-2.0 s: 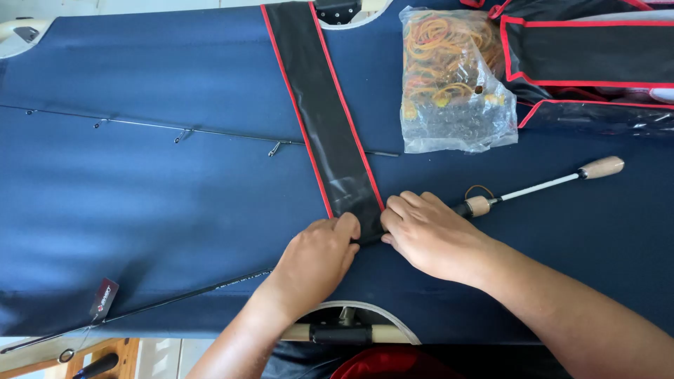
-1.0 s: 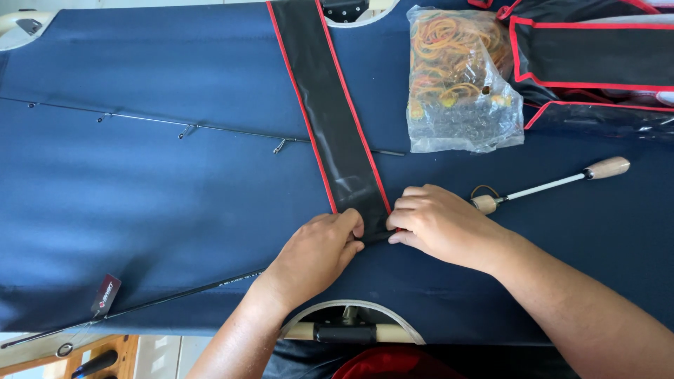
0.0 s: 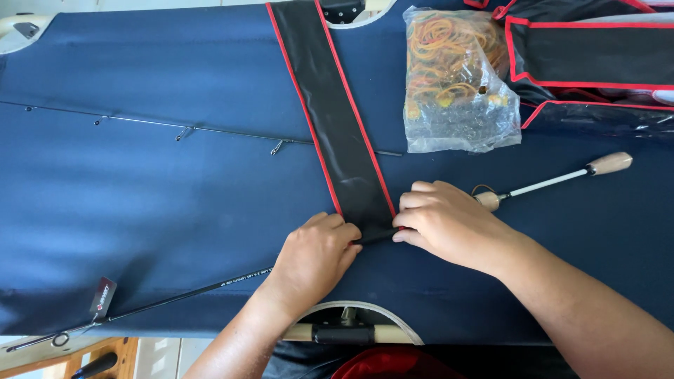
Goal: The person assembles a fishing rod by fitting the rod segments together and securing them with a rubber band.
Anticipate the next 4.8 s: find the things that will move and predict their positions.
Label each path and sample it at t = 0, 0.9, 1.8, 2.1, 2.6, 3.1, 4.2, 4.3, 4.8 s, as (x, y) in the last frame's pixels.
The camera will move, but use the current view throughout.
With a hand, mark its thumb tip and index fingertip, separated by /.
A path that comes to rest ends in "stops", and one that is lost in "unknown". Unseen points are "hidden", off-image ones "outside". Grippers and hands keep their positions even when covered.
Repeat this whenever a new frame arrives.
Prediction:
fishing rod section with cork handle: (375, 236) (375, 250) (379, 247) (380, 244) (379, 241) (379, 240) (379, 235) stops
left hand: (352, 247)/(352, 242) (363, 267)/(356, 250) (368, 256)/(363, 254) (368, 247)/(363, 253) (349, 244)/(356, 252) (364, 249)/(360, 245) stops
right hand: (398, 236)/(412, 236) (395, 251)/(403, 247) (396, 252)/(400, 246) (402, 249)/(403, 245) (396, 241)/(407, 241) (396, 237)/(411, 241) (393, 216)/(402, 227) (395, 212)/(401, 222) (400, 223)/(396, 226)

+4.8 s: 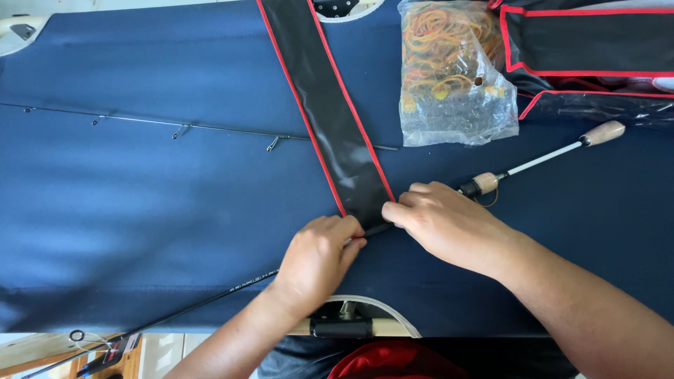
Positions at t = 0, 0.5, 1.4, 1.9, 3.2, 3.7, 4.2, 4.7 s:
left hand: (360, 242)/(357, 240) (342, 237)/(350, 247) (349, 233)/(357, 235) (357, 237)/(365, 222) (357, 235)/(363, 223) (371, 236)/(370, 224) stops
right hand: (399, 220)/(394, 223) (404, 218)/(408, 229) (398, 231)/(400, 223) (388, 217)/(402, 225) (382, 228)/(380, 222) (379, 230)/(388, 229) (392, 231)/(398, 223) (395, 227)/(399, 228)

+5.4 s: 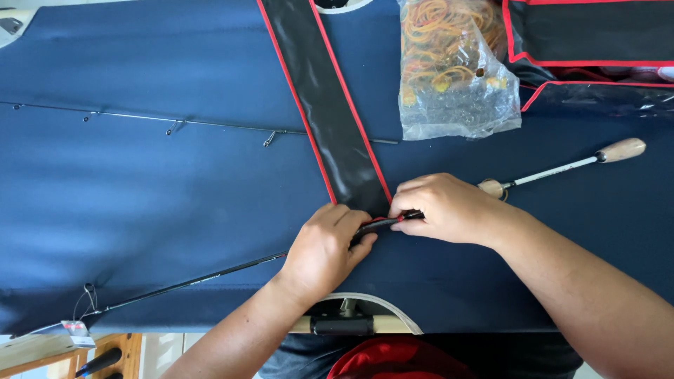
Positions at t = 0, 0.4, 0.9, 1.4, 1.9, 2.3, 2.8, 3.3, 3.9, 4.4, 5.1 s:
fishing rod section with cork handle: (376, 224) (380, 224) (379, 222) (381, 222) (379, 220) (379, 222) (378, 217) (370, 214) (369, 216) (367, 212) (368, 210)
left hand: (371, 233)/(368, 218) (372, 230)/(366, 228) (373, 230)/(365, 224) (369, 230)/(366, 224) (369, 228)/(367, 221) (368, 237)/(368, 223) (365, 222)/(363, 219) (355, 221)/(352, 218) (351, 222)/(353, 214) (354, 222)/(352, 214) (351, 217)/(345, 213)
right hand: (396, 219)/(405, 222) (398, 219)/(406, 223) (397, 227)/(402, 218) (400, 219)/(412, 222) (403, 224)/(405, 215) (405, 219)/(413, 221) (402, 216)/(415, 218) (389, 213)/(401, 211) (388, 210)/(396, 214) (381, 206)/(388, 201) (384, 211)/(384, 205)

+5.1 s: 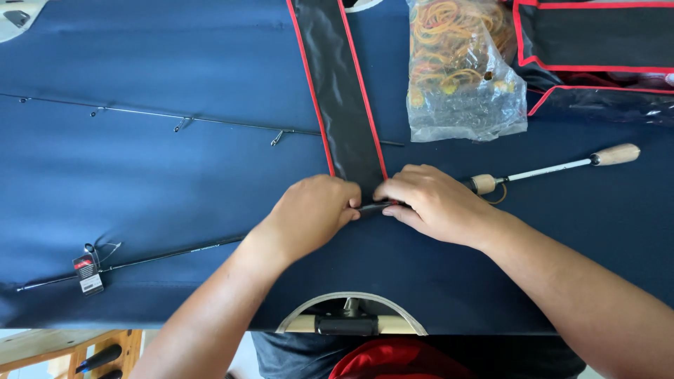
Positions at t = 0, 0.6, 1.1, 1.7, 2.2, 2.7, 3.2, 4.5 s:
black rod sleeve with red trim: (338, 103) (342, 104) (344, 105) (346, 107) (351, 108) stops
left hand: (352, 215)/(347, 211) (353, 225)/(354, 212) (355, 218)/(352, 214) (343, 229)/(349, 213) (346, 222)/(350, 209) (346, 218)/(346, 212) (352, 233)/(352, 208) (356, 209)/(354, 203)
right hand: (385, 210)/(385, 204) (387, 204)/(394, 210) (394, 209)/(398, 204) (394, 207)/(396, 206) (392, 210)/(394, 203) (393, 212)/(395, 204) (393, 207)/(388, 203) (379, 209)/(382, 202)

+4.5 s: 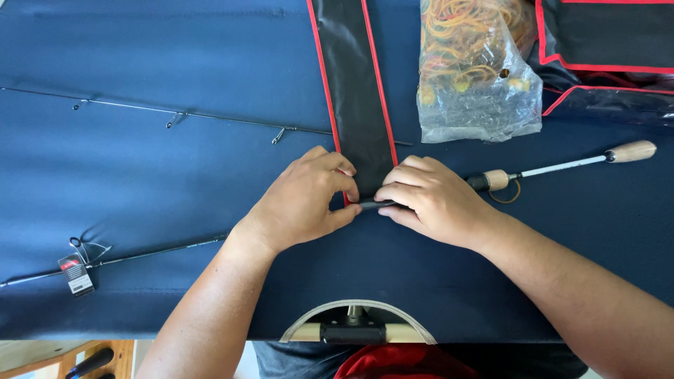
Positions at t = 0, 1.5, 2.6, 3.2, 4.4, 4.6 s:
fishing rod section with cork handle: (369, 205) (360, 200) (360, 196) stops
left hand: (356, 208)/(354, 202) (344, 189)/(350, 180) (343, 180)/(352, 181) (340, 178)/(353, 183) (338, 176)/(351, 181) (346, 181)/(356, 185)
right hand: (379, 208)/(382, 200) (378, 197)/(371, 195) (375, 195)/(368, 187) (374, 204)/(371, 184) (377, 191)/(375, 186) (375, 192)/(374, 185)

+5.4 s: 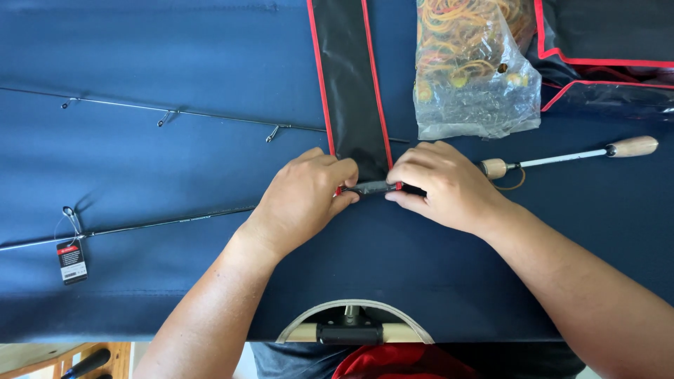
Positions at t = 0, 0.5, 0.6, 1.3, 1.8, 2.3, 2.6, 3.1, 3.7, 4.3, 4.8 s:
black rod sleeve with red trim: (351, 95) (349, 96) (349, 96) (351, 96) (353, 96) (352, 96) (354, 97) (358, 96) (359, 95) stops
left hand: (348, 201)/(348, 186) (342, 207)/(345, 185) (342, 206)/(345, 184) (342, 200)/(342, 182) (349, 199)/(349, 183) (348, 191)/(350, 183) (351, 189)/(349, 181) (351, 200)/(354, 173) (351, 190)/(349, 183) (350, 181)/(348, 180) (355, 178)/(357, 180)
right hand: (390, 190)/(390, 183) (387, 188)/(391, 183) (386, 188)/(390, 181) (388, 193)/(389, 180) (387, 191)/(383, 175) (389, 189)/(391, 182) (387, 187)/(386, 181) (387, 192)/(391, 181) (385, 190)/(386, 182) (385, 192)/(384, 180) (384, 187)/(371, 177)

